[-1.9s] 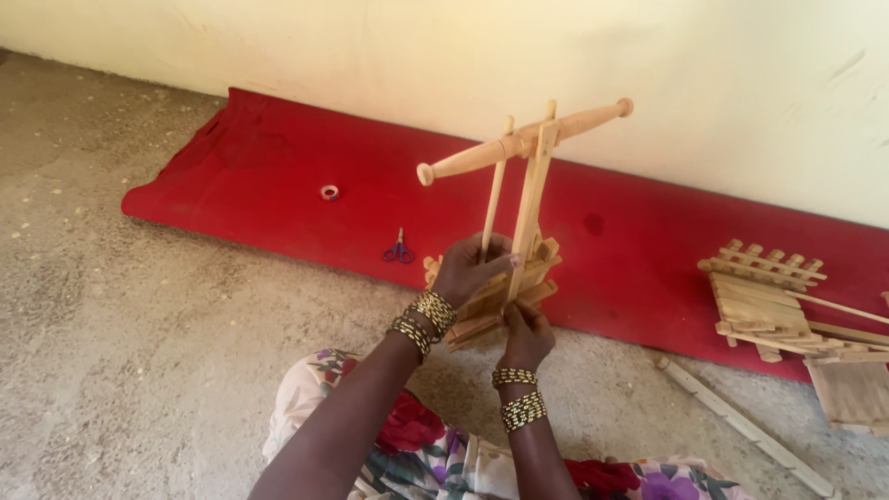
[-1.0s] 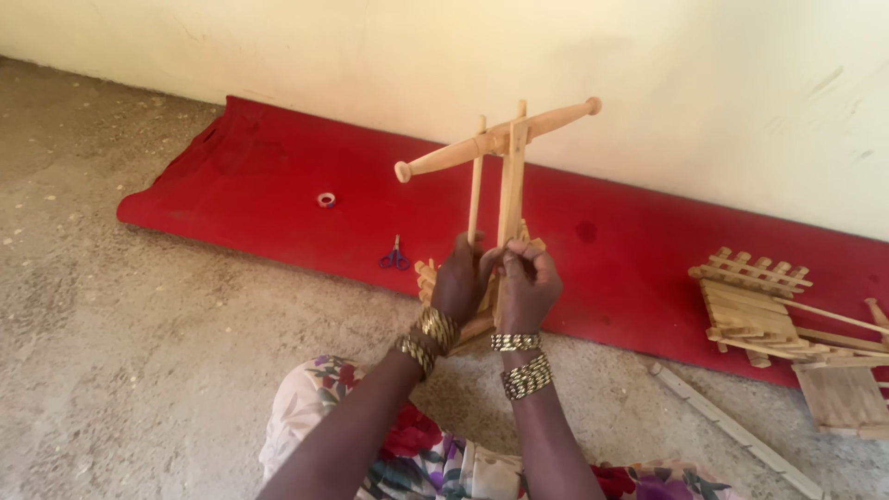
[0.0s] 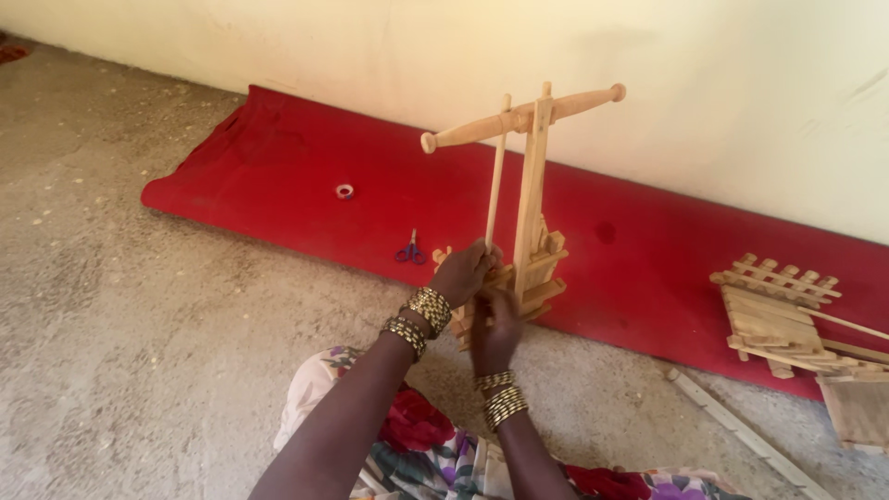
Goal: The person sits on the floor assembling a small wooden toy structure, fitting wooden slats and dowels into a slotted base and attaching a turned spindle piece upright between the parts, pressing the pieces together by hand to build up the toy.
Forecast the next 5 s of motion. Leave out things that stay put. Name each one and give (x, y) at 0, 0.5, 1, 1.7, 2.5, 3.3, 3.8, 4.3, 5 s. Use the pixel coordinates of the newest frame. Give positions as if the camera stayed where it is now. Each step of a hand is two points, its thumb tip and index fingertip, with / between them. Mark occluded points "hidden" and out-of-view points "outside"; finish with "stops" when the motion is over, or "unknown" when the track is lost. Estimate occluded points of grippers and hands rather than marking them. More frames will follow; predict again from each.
left hand: (491, 254)/(492, 258) (493, 254)/(493, 258) (503, 269)/(495, 258) (501, 272)/(492, 251) (492, 275)/(495, 250) (492, 277)/(492, 251) (492, 276)/(493, 251) (495, 274)/(494, 254) (508, 285)/(501, 259)
right hand: (479, 294)/(479, 292) (495, 290)/(495, 282) (506, 296)/(505, 289) (500, 314)/(496, 295) (534, 294)/(531, 289) (565, 292)/(561, 289) (498, 324)/(498, 326) (538, 293)/(541, 289) (559, 203)/(556, 202)

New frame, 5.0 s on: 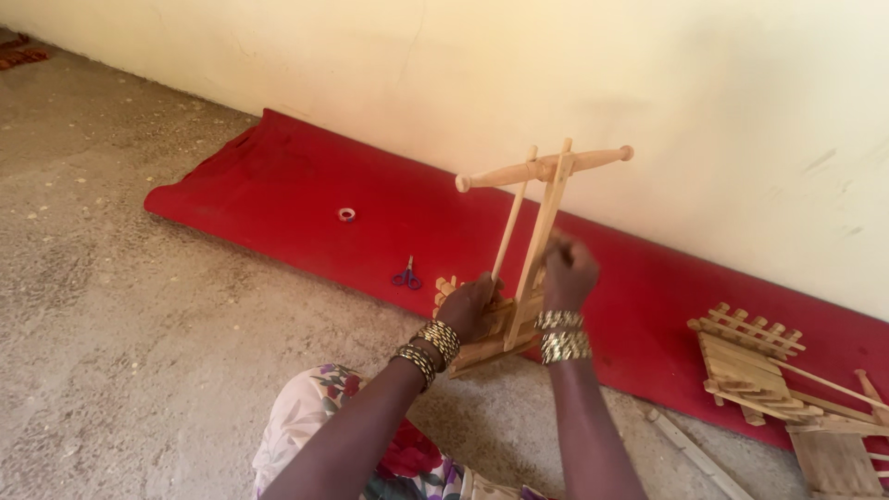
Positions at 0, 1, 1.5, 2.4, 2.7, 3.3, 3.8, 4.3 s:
wooden toy cart with spindle yoke: (528, 269) (533, 273) (534, 275) (541, 285) (545, 287) (545, 289) (544, 288) (548, 295)
left hand: (501, 317)/(496, 291) (570, 211)/(545, 200) (573, 214)/(546, 207) (585, 228)/(561, 222) (590, 234)/(561, 227) (587, 236)/(562, 224) (590, 234)/(558, 224) (601, 242)/(585, 225)
right hand: (554, 242)/(551, 241) (554, 244)/(557, 241) (555, 259)/(557, 260) (639, 187)/(626, 188) (661, 173)/(654, 174) (628, 195)/(614, 198) (628, 190)/(613, 184) (621, 191)/(618, 179)

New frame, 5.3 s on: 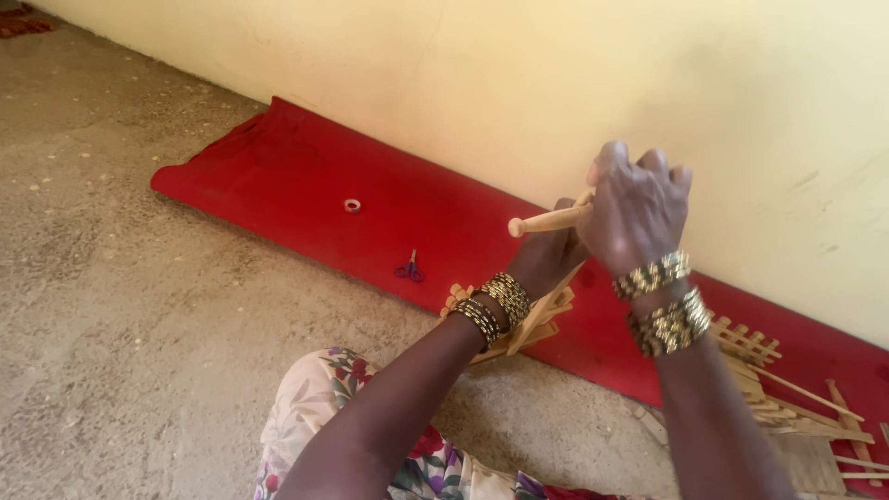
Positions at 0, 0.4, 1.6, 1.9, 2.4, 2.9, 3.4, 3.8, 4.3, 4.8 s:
wooden toy cart with spindle yoke: (547, 294) (546, 282) (530, 296) (526, 296) (517, 299) (543, 287) (549, 280) (548, 286) stops
left hand: (599, 237)/(587, 227) (560, 223)/(555, 194) (514, 208)/(512, 206) (515, 208)/(512, 208) (511, 208)/(511, 208) (522, 222)/(526, 204) (553, 225)/(557, 232) stops
right hand: (590, 191)/(603, 185) (565, 208)/(577, 197) (573, 195)/(558, 204) (551, 202)/(542, 218) (539, 206)/(533, 221) (610, 204)/(611, 208) (550, 297)/(553, 291) (589, 249)/(591, 240) (528, 327)/(526, 323) (539, 305)/(535, 313)

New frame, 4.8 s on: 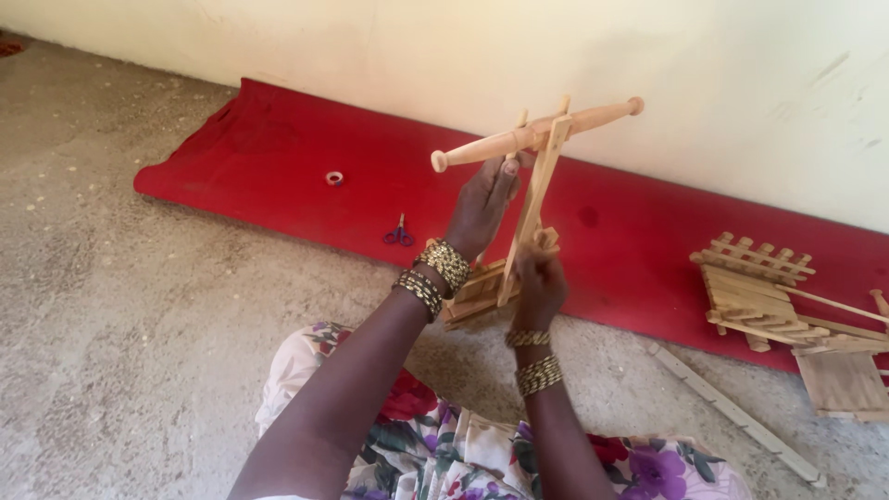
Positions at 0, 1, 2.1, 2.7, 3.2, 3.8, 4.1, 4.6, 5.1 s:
left hand: (514, 161)/(522, 170) (513, 164)/(524, 170) (512, 164)/(517, 177) (501, 233)/(502, 226) (501, 238)/(496, 244) stops
right hand: (527, 250)/(524, 259) (515, 278)/(511, 279) (545, 202)/(546, 196) (539, 230)/(540, 229) (515, 271)/(518, 265) (513, 293)/(514, 287) (512, 289)/(516, 283) (515, 286)/(517, 280) (523, 307)/(524, 301)

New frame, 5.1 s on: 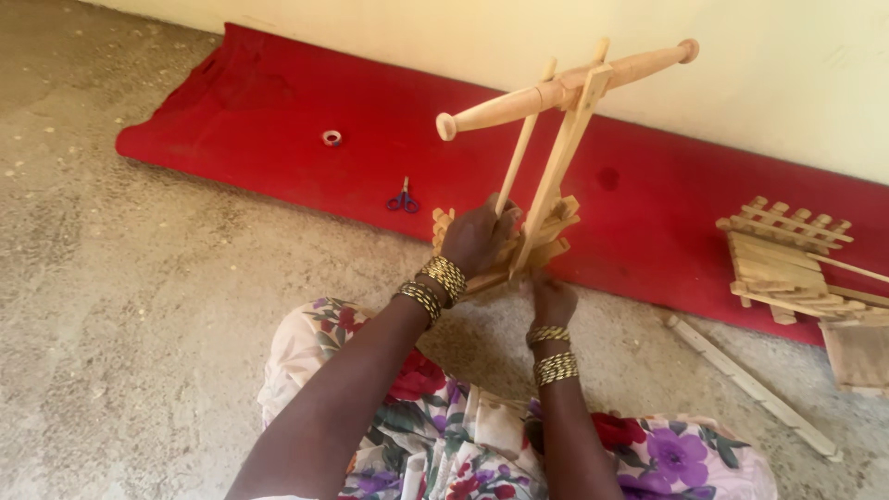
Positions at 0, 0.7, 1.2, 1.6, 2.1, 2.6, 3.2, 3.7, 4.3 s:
right hand: (534, 276)/(536, 269) (533, 293)/(537, 296) (538, 268)/(536, 261) (521, 272)/(527, 267) (526, 262)/(539, 258) (522, 273)/(533, 267) (549, 229)/(560, 222) (558, 242)/(570, 241) (549, 243)/(558, 242)

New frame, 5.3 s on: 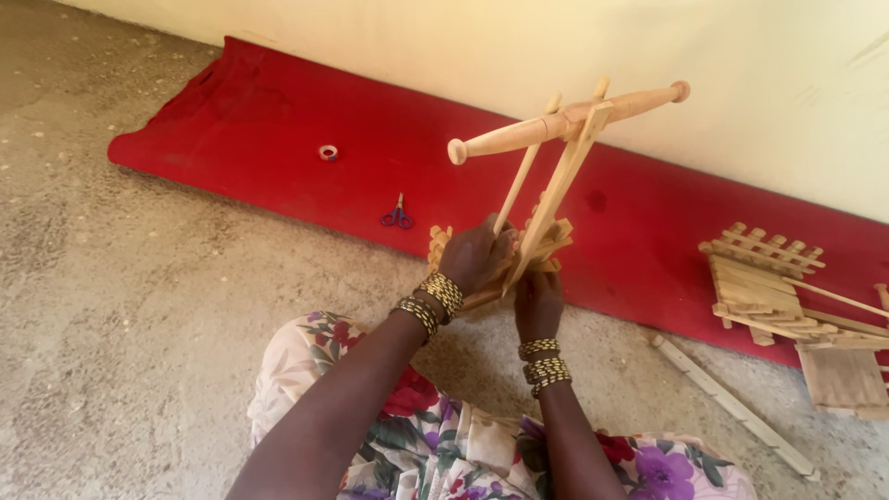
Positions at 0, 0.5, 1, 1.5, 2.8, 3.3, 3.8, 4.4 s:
wooden toy cart with spindle yoke: (535, 210) (534, 210) (534, 213) (533, 212) (525, 239) (522, 243) (499, 261) (498, 264)
left hand: (510, 236)/(503, 233) (510, 235)/(503, 235) (513, 234)/(505, 235) (521, 225)/(514, 228) (486, 145)/(519, 138) (497, 158)/(510, 155) (499, 154)/(503, 147) (498, 156)/(503, 140)
right hand: (525, 277)/(529, 274) (526, 280)/(522, 283) (515, 287)/(514, 288) (535, 252)/(536, 255) (576, 144)/(576, 134) (579, 141)/(575, 144) (514, 166)/(513, 150) (503, 189)/(527, 161)

